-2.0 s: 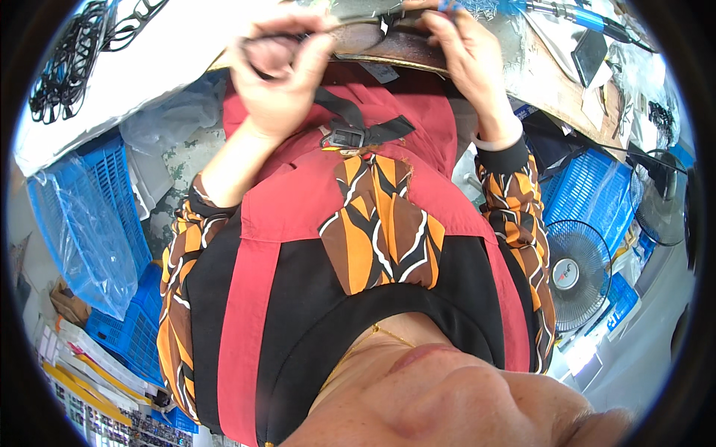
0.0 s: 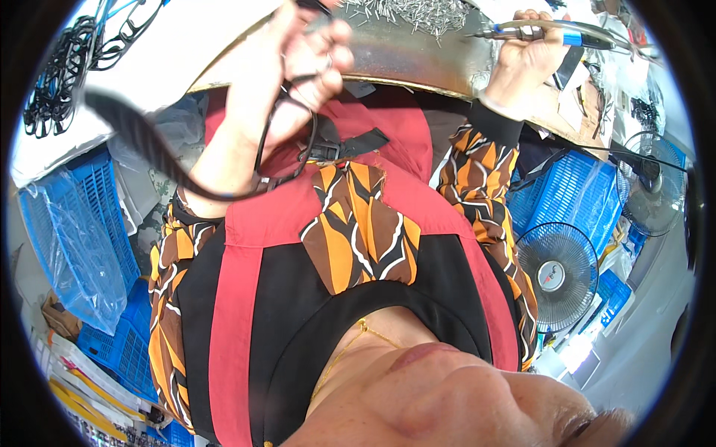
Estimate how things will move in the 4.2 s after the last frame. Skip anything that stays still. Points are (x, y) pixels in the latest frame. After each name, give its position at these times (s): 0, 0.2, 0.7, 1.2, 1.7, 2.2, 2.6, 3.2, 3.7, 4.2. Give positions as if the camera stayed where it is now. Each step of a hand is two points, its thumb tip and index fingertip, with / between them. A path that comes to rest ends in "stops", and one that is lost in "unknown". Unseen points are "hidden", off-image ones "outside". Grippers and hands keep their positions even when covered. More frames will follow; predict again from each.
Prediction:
blue and black electric screwdriver: (568, 37) (551, 43) (562, 62) (549, 72) (555, 81) (551, 80) (524, 21) outside outside outside
black eyeglass frame: (289, 95) (334, 143) (348, 124) (351, 129) (354, 136) (354, 137) (339, 127) (295, 114) (301, 104) (306, 116)
left hand: (300, 1)/(336, 3) (375, 87)/(391, 115) (374, 71)/(393, 97) (380, 74)/(399, 101) (384, 83)/(406, 116) (379, 84)/(404, 118) (367, 73)/(386, 98) (321, 109)/(323, 97) (337, 109)/(335, 98) (338, 114)/(338, 110)
right hand: (550, 3)/outside (544, 4)/(536, 3) (552, 31)/(555, 29) (534, 46)/(549, 38) (539, 57)/(556, 47) (526, 54)/(546, 39) outside outside outside outside

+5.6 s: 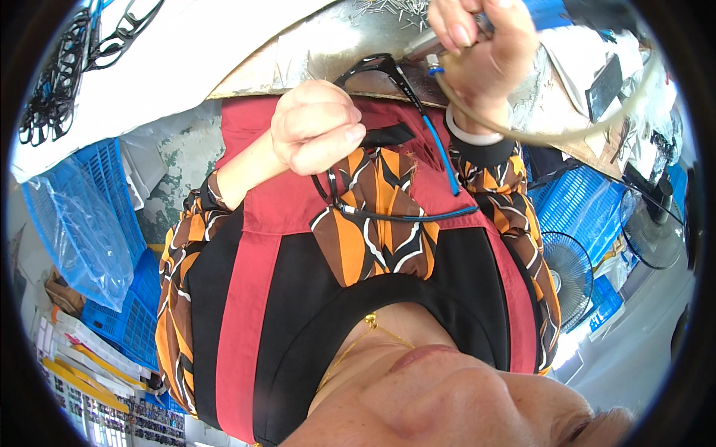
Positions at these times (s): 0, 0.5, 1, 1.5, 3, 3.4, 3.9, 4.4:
blue and black electric screwdriver: (545, 13) (591, 51) (611, 71) stops
black eyeglass frame: (332, 125) (187, 173) hidden hidden hidden hidden hidden hidden
black eyeglass frame: hidden hidden hidden hidden hidden (294, 125) (345, 133) (354, 135)
blue and black temple arm: hidden hidden hidden hidden hidden (439, 174) (501, 60) (476, 46)
blue and black temple arm: hidden hidden hidden hidden hidden (432, 199) (470, 46) (434, 46)
left hand: (364, 124)/(361, 132) (254, 183)/(193, 143) (183, 4)/outside outside unknown
right hand: outside (580, 30)/(578, 14) unknown

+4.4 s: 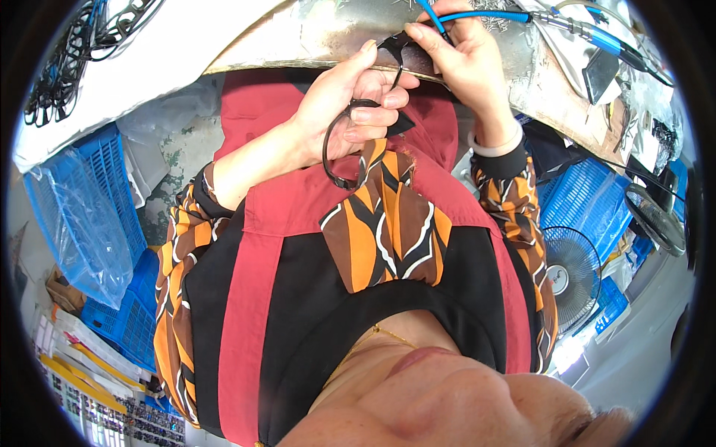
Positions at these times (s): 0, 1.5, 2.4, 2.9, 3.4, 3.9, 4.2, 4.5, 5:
blue and black electric screwdriver: (604, 40) (604, 40) (604, 40) (613, 62) (569, 48) (591, 105) (585, 105) (616, 130) (570, 51)
black eyeglass frame: (356, 105) (354, 96) (183, 22) (290, 65) (348, 141) (362, 134) (363, 136) (372, 131) (344, 82)
blue and black temple arm: (472, 15) (475, 122) (284, 22) (199, 83) (217, 109) (219, 108) (219, 108) (216, 120) (154, 106)
blue and black temple arm: (432, 17) (449, 18) hidden hidden (385, 21) (377, 33) (377, 33) (409, 28) (395, 30)
left hand: (367, 39)/(412, 86) (393, 117)/(355, 95) (138, 27)/outside outside (399, 85)/(411, 114) (395, 83)/(411, 110) (402, 79)/(421, 109) (422, 75)/(438, 94) (386, 17)/(412, 35)
right hand: (412, 5)/outside outside (475, 3)/outside (593, 32)/(601, 34) (561, 1)/(549, 3) (579, 77)/(594, 64) (579, 77)/(597, 62) (615, 116)/(622, 99) (558, 3)/outside

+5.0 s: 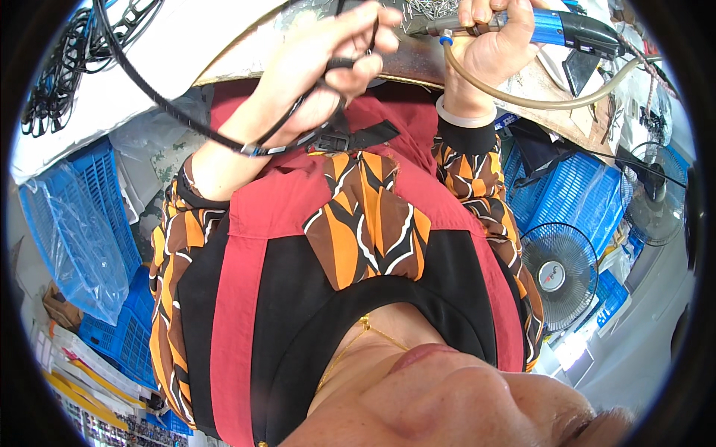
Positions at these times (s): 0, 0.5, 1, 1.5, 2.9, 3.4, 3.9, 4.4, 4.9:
blue and black electric screwdriver: (544, 27) (566, 57) (568, 69) (538, 40) (542, 8) outside (556, 17) (586, 33) (586, 33)
black eyeglass frame: (330, 67) (351, 118) (357, 118) (357, 107) (329, 78) (327, 83) (170, 104) hidden hidden
blue and black temple arm: (151, 92) (215, 92) (214, 94) (217, 97) (434, 80) (385, 94) hidden hidden hidden
blue and black temple arm: (376, 18) (365, 21) (364, 23) (365, 17) (396, 180) (402, 168) (261, 86) hidden hidden
left hand: (367, 5)/(393, 21) (383, 68)/(392, 90) (389, 65)/(402, 92) (387, 55)/(404, 82) (356, 84)/(357, 71) (350, 76)/(348, 74) (235, 136)/(175, 64) (185, 7)/outside unknown
right hand: outside (547, 11)/(518, 13) (555, 45)/(558, 28) (511, 11)/outside outside outside (533, 3)/outside outside unknown

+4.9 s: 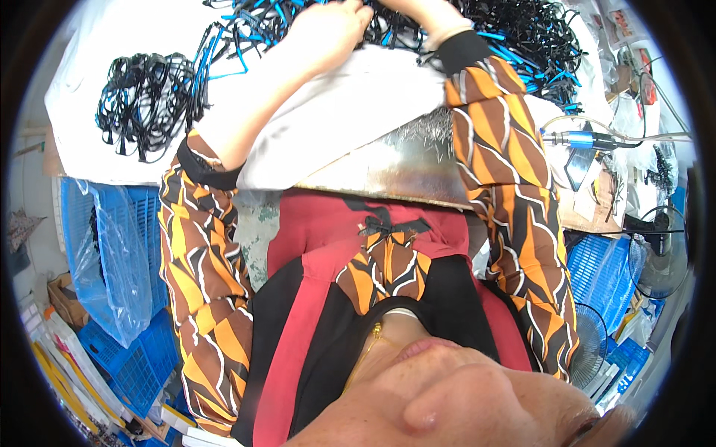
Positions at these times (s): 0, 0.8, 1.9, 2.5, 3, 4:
black eyeglass frame: hidden hidden hidden (393, 221) (398, 221) (407, 197)
blue and black temple arm: hidden hidden (451, 258) (494, 157) (484, 154) (432, 181)
blue and black temple arm: hidden hidden (439, 292) (479, 166) (467, 159) (507, 183)
left hand: (355, 22)/(364, 7) (365, 4)/(358, 1) unknown
right hand: outside outside (420, 305)/(411, 296) (450, 148)/(461, 140) (441, 144)/(447, 140) (482, 149)/(483, 149)

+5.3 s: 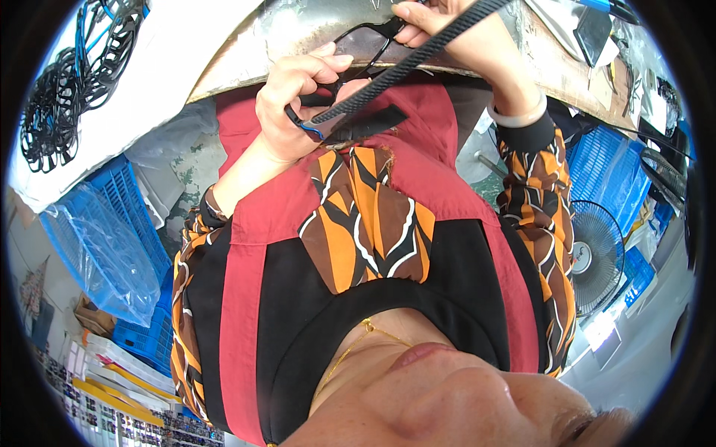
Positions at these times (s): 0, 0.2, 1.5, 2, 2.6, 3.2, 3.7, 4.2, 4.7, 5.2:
blue and black electric screwdriver: (596, 4) (596, 4) (560, 6) (575, 39) (567, 50) outside outside outside outside (565, 15)
black eyeglass frame: (341, 78) (341, 77) (328, 137) (342, 116) (345, 121) (295, 66) (291, 110) (298, 113) (301, 113) (259, 128)
blue and black temple arm: (414, 58) (410, 57) (176, 144) (197, 116) (199, 125) (288, 99) (412, 86) (418, 89) (419, 94) (329, 36)
blue and black temple arm: (423, 6) (416, 6) (350, 5) (339, 12) (337, 17) (358, 106) (377, 210) (384, 213) (391, 211) (363, 175)
left hand: (360, 85)/(314, 79) (358, 86)/(313, 76) (371, 69)/(391, 94) (370, 56)/(392, 82) (368, 56)/(396, 85) (267, 21)/(289, 12) (329, 101)/(322, 88) (341, 105)/(329, 98) (340, 106)/(328, 105) (319, 193)/(251, 112)
right hand: outside outside outside outside (539, 13)/outside outside unknown

